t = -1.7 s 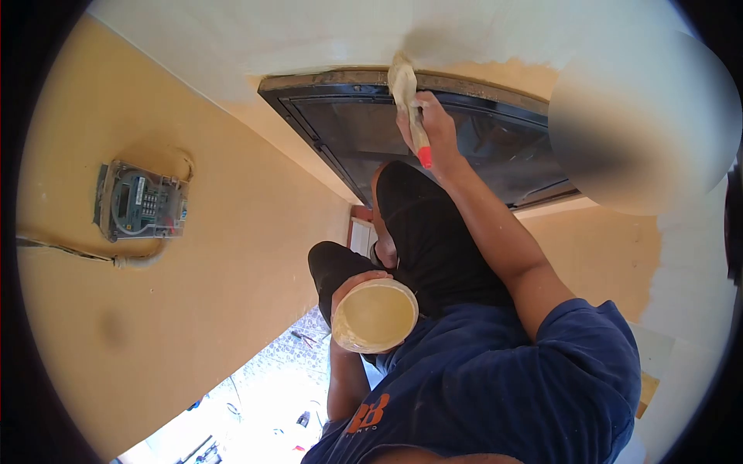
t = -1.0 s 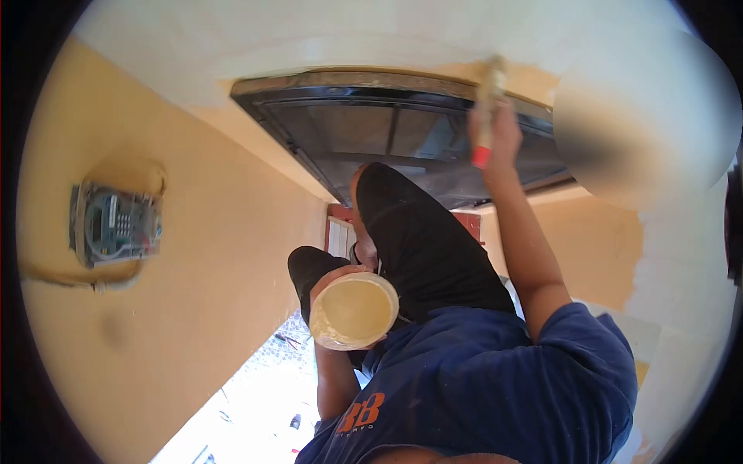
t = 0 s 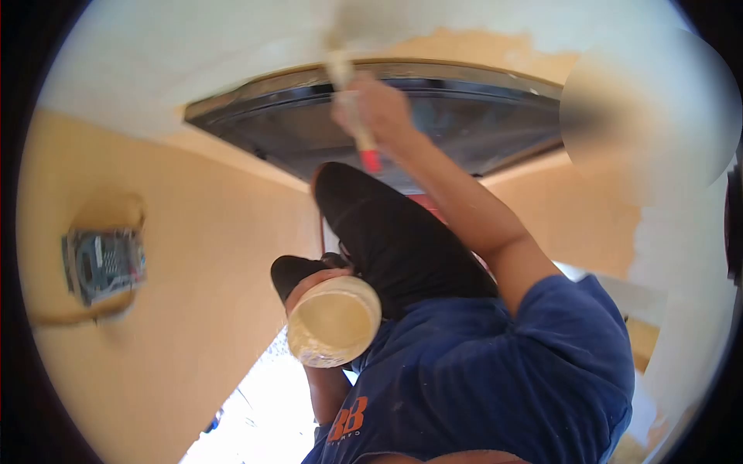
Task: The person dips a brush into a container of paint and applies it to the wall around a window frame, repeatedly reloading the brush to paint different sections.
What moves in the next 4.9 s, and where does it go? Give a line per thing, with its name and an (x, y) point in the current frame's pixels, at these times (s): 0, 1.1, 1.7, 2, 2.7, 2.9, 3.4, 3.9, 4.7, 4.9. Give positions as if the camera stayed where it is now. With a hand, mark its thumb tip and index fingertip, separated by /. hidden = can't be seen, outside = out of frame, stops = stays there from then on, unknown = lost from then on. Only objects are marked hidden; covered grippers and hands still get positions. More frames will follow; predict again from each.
paintbrush with red-tipped handle: (351, 102) (354, 82) (360, 81) (269, 109) (300, 110) (312, 95) (308, 106) (461, 94) (484, 93) (546, 152)
plastic paint container: (334, 321) (328, 318) (313, 325) (307, 331) (307, 326) (307, 325) (300, 324) (309, 319) (333, 319) (353, 306)
left hand: (368, 339)/(335, 273) (318, 305)/(320, 275) (312, 304)/(315, 282) (305, 306)/(304, 287) (307, 312)/(289, 278) (307, 313)/(286, 282) (305, 299)/(299, 275) (340, 335)/(304, 272) (365, 342)/(326, 268) (382, 337)/(344, 267)
right hand: (335, 111)/(343, 97) (347, 87)/(352, 73) (343, 87)/(352, 77) (259, 116)/(260, 105) (291, 112)/(294, 100) (309, 98)/(308, 87) (300, 117)/(301, 103) (448, 89)/(458, 90) (470, 94)/(481, 90) (538, 149)/(546, 151)

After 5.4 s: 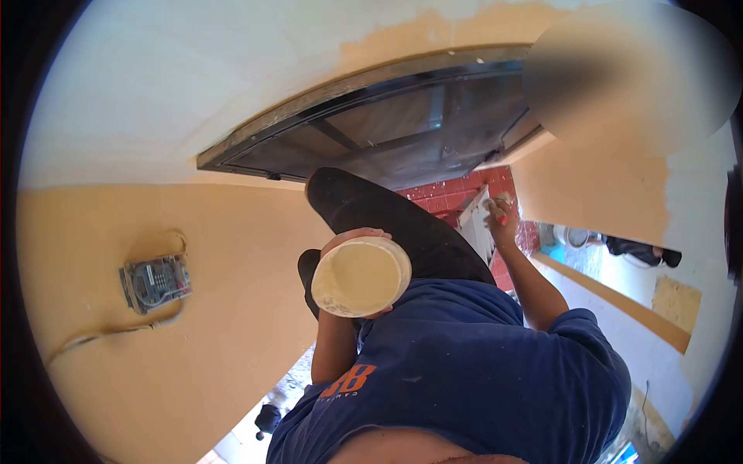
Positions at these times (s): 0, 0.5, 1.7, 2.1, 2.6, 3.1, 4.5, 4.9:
paintbrush with red-tipped handle: (499, 210) (471, 198) (581, 155) (469, 107) (178, 211) (195, 176) (266, 126) (246, 154)
plastic paint container: (361, 277) (377, 271) (317, 285) (300, 279) (290, 316) (294, 303) (295, 312) (307, 316)
left hand: (395, 310)/(366, 236) (418, 310)/(370, 223) (318, 314)/(309, 249) (322, 307)/(274, 254) (305, 335)/(272, 297) (310, 321)/(274, 284) (298, 307)/(280, 283) (300, 310)/(291, 284)
right hand: (489, 204)/(490, 202) (464, 201)/(466, 195) (576, 148)/(588, 144) (457, 106)/(476, 96) (183, 216)/(173, 214) (195, 182)/(190, 179) (272, 135)/(268, 131) (254, 160)/(243, 160)

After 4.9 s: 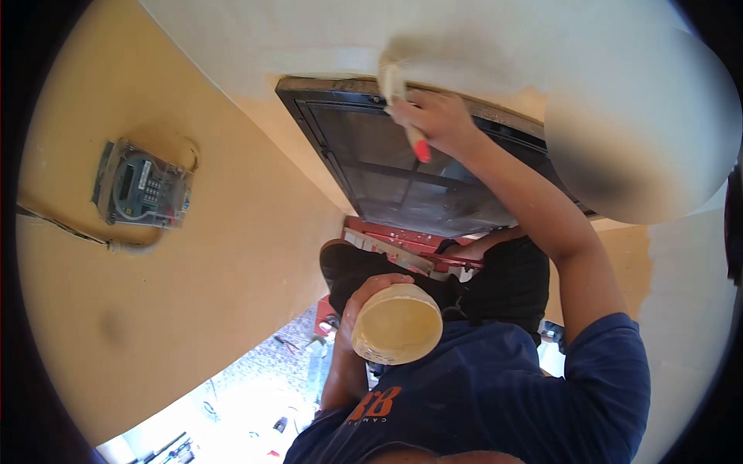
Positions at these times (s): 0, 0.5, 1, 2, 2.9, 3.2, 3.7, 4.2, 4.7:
paintbrush with red-tipped handle: (403, 109) (466, 110) (545, 140) (460, 127) (250, 98) (340, 87) (574, 158) (474, 116) (562, 172)
plastic paint container: (397, 324) (396, 323) (412, 318) (406, 322) (354, 313) (364, 312) (419, 318) (432, 345) (426, 337)
left hand: (388, 314)/(388, 279) (392, 308)/(394, 280) (425, 298)/(429, 282) (400, 339)/(404, 287) (345, 306)/(346, 278) (363, 305)/(362, 272) (439, 322)/(432, 274) (455, 332)/(440, 294) (435, 318)/(436, 289)
right hand: (404, 120)/(399, 112) (464, 121)/(462, 110) (535, 142)/(542, 138) (447, 128)/(456, 118) (254, 107)/(246, 99) (337, 96)/(336, 87) (562, 156)/(572, 153) (465, 118)/(472, 110) (557, 164)/(574, 158)

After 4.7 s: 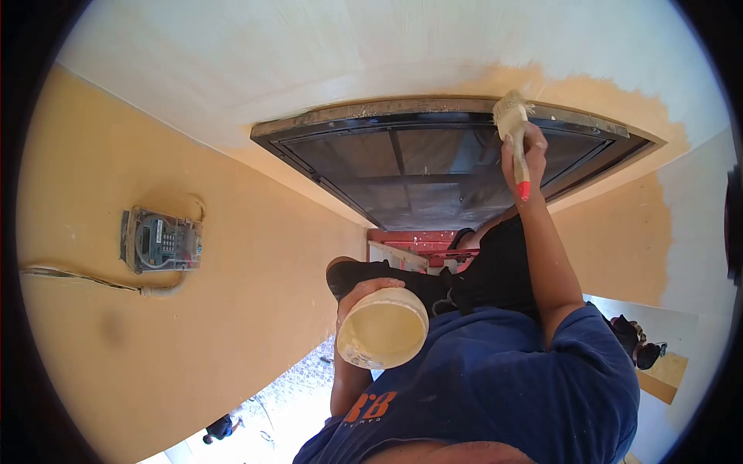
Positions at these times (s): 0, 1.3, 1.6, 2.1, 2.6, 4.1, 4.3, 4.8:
paintbrush with red-tipped handle: (517, 142) (436, 115) (511, 124) (319, 125) (334, 122) (558, 125) (590, 170) (549, 179)
plastic paint container: (382, 328) (384, 311) (384, 312) (362, 330) (317, 331) (367, 303) (404, 287) (437, 259)
left hand: (388, 310)/(387, 284) (389, 296)/(385, 267) (382, 300)/(376, 270) (357, 321)/(355, 288) (320, 335)/(293, 299) (395, 325)/(377, 264) (429, 324)/(411, 248) (448, 295)/(414, 231)
right hand: (508, 135)/(525, 123) (432, 120)/(428, 108) (495, 126)/(499, 113) (311, 127)/(310, 111) (326, 125)/(322, 112) (547, 126)/(554, 118) (581, 163)/(588, 157) (562, 191)/(566, 171)

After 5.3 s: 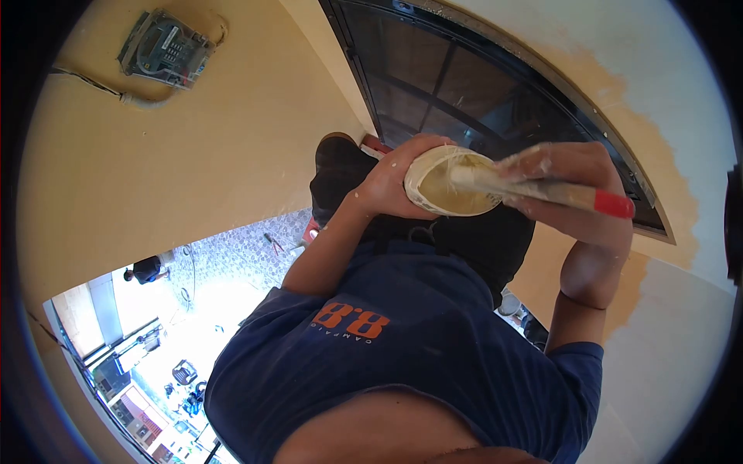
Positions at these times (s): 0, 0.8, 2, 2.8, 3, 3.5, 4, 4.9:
paintbrush with red-tipped handle: (528, 189) (492, 176) (481, 206) (475, 217) (478, 225) (474, 228) (461, 230) (445, 225)
plastic paint container: (453, 181) (444, 178) (442, 163) (414, 173) (414, 178) (407, 183) (423, 190) (371, 189)
left hand: (440, 214)/(448, 141) (435, 212)/(441, 140) (438, 192)/(432, 128) (423, 219)/(421, 149) (424, 224)/(419, 151) (414, 216)/(407, 154) (420, 218)/(416, 155) (370, 165)/(375, 150)
right hand: (518, 206)/(523, 184) (483, 187)/(485, 165) (483, 212)/(477, 188) (474, 231)/(470, 215) (472, 242)/(470, 225) (471, 243)/(464, 226) (451, 235)/(454, 228) (444, 241)/(437, 222)

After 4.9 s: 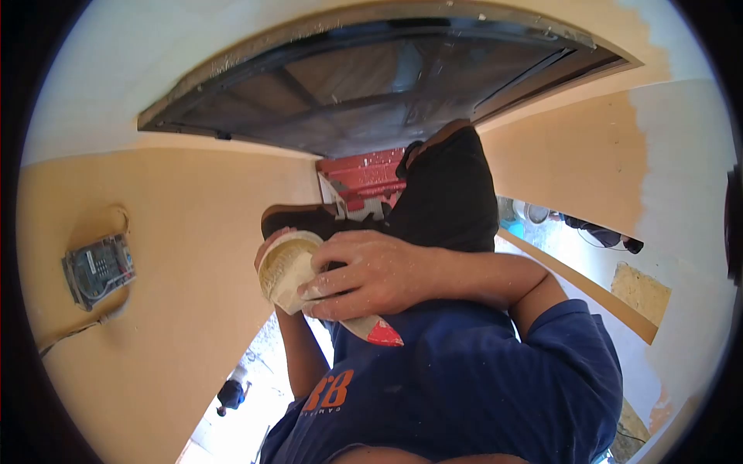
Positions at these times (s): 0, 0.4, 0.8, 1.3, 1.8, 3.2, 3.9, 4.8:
paintbrush with red-tipped handle: (327, 302) (338, 288) (336, 292) (342, 288) (333, 288) (333, 283) (336, 281) (333, 275)
plastic paint container: (293, 268) (299, 256) (298, 260) (312, 238) (303, 248) (300, 250) stops
left hand: (273, 253)/(273, 232) (286, 242)/(285, 220) (295, 252)/(284, 225) (326, 262)/(281, 215) (318, 269)/(283, 220) (319, 264)/(273, 220) (330, 271)/(279, 222) (331, 270)/(285, 219)
right hand: (340, 313)/(313, 311) (350, 303)/(321, 303) (348, 312)/(321, 310) (362, 299)/(333, 297) (346, 301)/(327, 297) (346, 300)/(333, 290) (340, 293)/(325, 283) (342, 290)/(327, 283)

